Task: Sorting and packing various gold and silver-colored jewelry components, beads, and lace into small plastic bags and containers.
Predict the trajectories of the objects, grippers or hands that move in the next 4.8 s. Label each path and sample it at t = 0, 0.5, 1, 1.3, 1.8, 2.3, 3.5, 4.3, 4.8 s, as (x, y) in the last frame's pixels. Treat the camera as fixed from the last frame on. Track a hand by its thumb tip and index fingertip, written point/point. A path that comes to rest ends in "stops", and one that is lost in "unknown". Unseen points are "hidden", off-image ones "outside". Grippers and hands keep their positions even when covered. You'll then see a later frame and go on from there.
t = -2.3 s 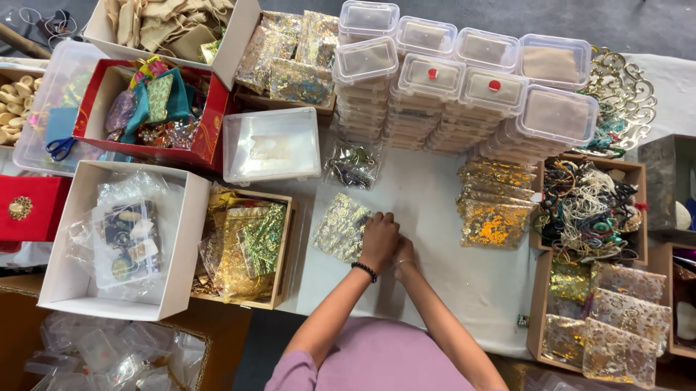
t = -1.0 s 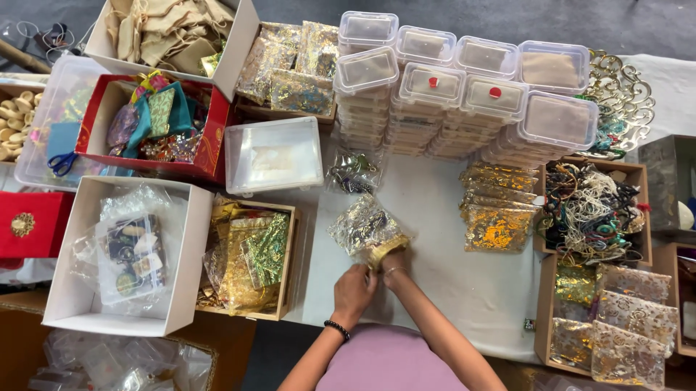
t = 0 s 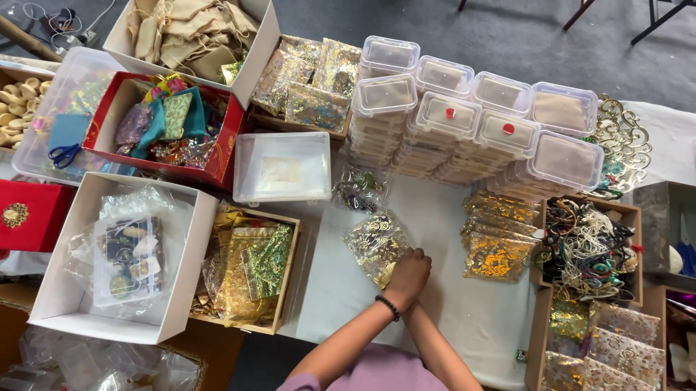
gold floral organza pouch: (377, 245) (374, 241) (384, 260) (385, 261) (380, 252) (408, 273) (491, 278) stops
left hand: (421, 270)/(423, 268) (372, 270)/(372, 280) (350, 288)/(349, 284) (351, 271)/(355, 280) (359, 266)/(365, 269) (393, 337)/(396, 302) (208, 250)/(194, 246) (228, 244)/(223, 226) (207, 240)/(203, 231)
right hand: (395, 263)/(388, 257) (375, 241)/(374, 241) (396, 293)/(392, 283) (433, 272)/(429, 274) (411, 241)/(409, 243) (425, 281)/(436, 266) (418, 276)/(417, 268) stops

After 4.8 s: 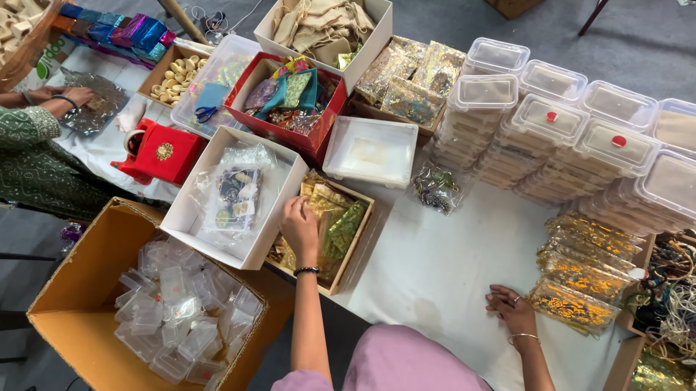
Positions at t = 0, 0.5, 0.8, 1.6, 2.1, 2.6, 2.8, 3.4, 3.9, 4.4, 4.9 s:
gold floral organza pouch: (319, 202) (309, 206) (429, 275) (434, 277) (434, 277) (434, 277) (434, 277) (434, 277) (424, 287) (452, 253) (453, 255)
clear packet of dark beads: (436, 188) (436, 188) (436, 188) (443, 186) (476, 252) (474, 257) (475, 260) (480, 286) (515, 307) (526, 332) (517, 338)
left hand: (304, 206)/(303, 199) (342, 212)/(335, 203) (446, 305)/(456, 298) (456, 208)/(464, 200) (474, 247)/(480, 233) (466, 233)/(455, 236) (460, 237)/(453, 229) (484, 271)/(487, 263) (435, 291)/(420, 277) (462, 290)/(468, 283) (455, 291)/(452, 290)
right hand: (490, 297)/(491, 288) (488, 298)/(490, 289) (489, 303)/(491, 293) (492, 302)/(494, 294) (494, 266)/(495, 260) (496, 274)/(495, 269) (498, 273)/(496, 267) (495, 289)/(497, 266) (521, 307)/(518, 301) (539, 337)/(533, 328) (530, 345)/(523, 339)

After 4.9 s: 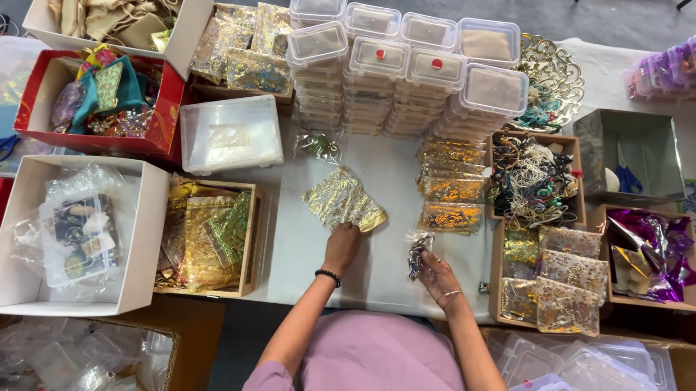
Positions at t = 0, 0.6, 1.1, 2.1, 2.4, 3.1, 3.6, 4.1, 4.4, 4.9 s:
gold floral organza pouch: (344, 202) (343, 205) (344, 197) (332, 201) (331, 201) (322, 214) (308, 220) (327, 201) (330, 192) (333, 204)
clear packet of dark beads: (418, 253) (381, 247) (376, 235) (370, 230) (368, 229) (360, 233) (357, 227) hidden hidden hidden
left hand: (357, 235)/(355, 234) (352, 226)/(352, 224) (358, 236)/(352, 225) (351, 237)/(347, 232) (349, 237)/(345, 233) (351, 237)/(347, 233) (344, 212)/(337, 209) (367, 216)/(366, 215) (332, 221)/(321, 214) (333, 249)/(336, 253)
right hand: (427, 254)/(421, 251) (380, 246)/(383, 246) (378, 231)/(378, 231) (367, 220)/(367, 218) (363, 230)/(365, 227) (357, 235)/(357, 232) (351, 228)/(351, 227) (362, 223)/(356, 220) (349, 224)/(350, 221) (336, 227)/(343, 218)

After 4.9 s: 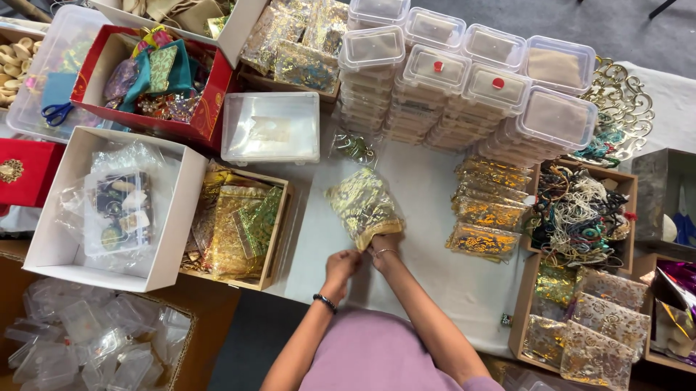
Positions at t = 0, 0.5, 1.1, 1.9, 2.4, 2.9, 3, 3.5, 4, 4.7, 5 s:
gold floral organza pouch: (365, 209) (362, 207) (368, 206) (372, 214) (375, 217) (376, 225) (377, 226) (373, 231) (382, 216) (477, 257) (472, 250)
left hand: (358, 253)/(361, 258) (394, 233)/(393, 223) (401, 233)/(401, 230) (363, 251)/(366, 256) (365, 254)/(365, 257) (380, 267)/(378, 271) (378, 268)/(377, 273) (344, 239)/(349, 244) (364, 243)/(366, 241) (396, 294)/(394, 283) (377, 212)/(368, 196)
right hand: (364, 231)/(371, 222) (392, 230)/(380, 224) (387, 232)/(380, 226) (371, 215)/(366, 215) (383, 208)/(373, 206) (385, 211)/(375, 202) (388, 212)/(376, 206) (416, 237)/(411, 237) (420, 214)/(411, 215) (459, 249)/(440, 228) (406, 265)/(409, 255)

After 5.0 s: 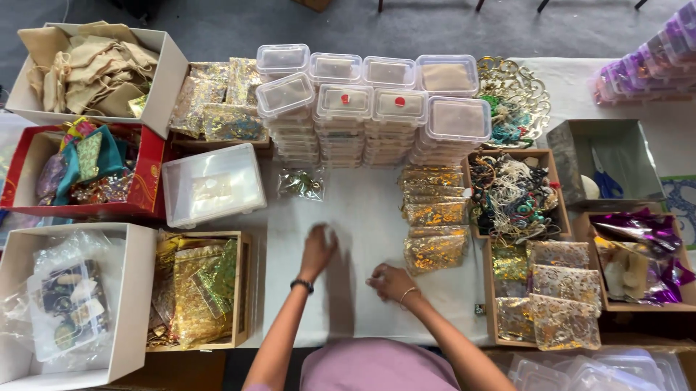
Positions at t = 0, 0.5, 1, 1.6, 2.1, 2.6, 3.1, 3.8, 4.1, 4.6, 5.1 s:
gold floral organza pouch: hidden hidden hidden hidden hidden hidden hidden (207, 244) (308, 269) (306, 261) (311, 258)
clear packet of green beads: (300, 184) (306, 192) (307, 221) (305, 286) (360, 272) (370, 280) (369, 281) (368, 284) (372, 284) (371, 286) (363, 290)
left hand: (336, 239)/(324, 226) (304, 194)/(279, 191) (307, 236)/(292, 231) (307, 297)/(307, 295) (194, 258)/(187, 256) (176, 256)/(178, 255) (165, 256)/(157, 255) (220, 258)/(224, 261) (307, 294)/(314, 291) (327, 290)/(324, 288) (334, 278)/(333, 276)
right hand: (373, 282)/(374, 271) (372, 275)/(378, 281) (373, 275)/(378, 279) (318, 288)/(304, 284) (363, 267)/(362, 263) (378, 272)/(377, 270) (377, 274)/(375, 271) (376, 278)/(374, 275) (378, 279)/(377, 277) (379, 281)/(377, 278) (375, 287)/(371, 273)

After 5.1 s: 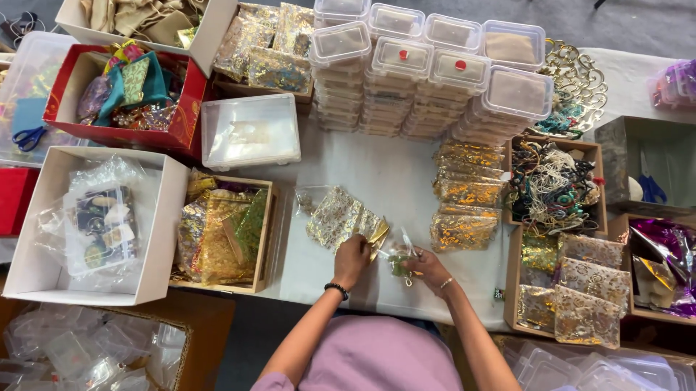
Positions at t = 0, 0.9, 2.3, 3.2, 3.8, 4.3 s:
gold floral organza pouch: (346, 222) (347, 214) (342, 224) (325, 238) stops
clear packet of green beads: (399, 258) (392, 257) (383, 238) (381, 238) (379, 236) (375, 239)
left hand: (368, 244)/(366, 242) (369, 248)/(363, 246) (370, 256)/(366, 253) (368, 214)/(364, 216) (370, 212)/(368, 211) (361, 220)/(358, 218)
right hand: (408, 258)/(404, 245) (389, 251)/(387, 243) (381, 229)/(384, 224) (373, 239)/(374, 229) stops

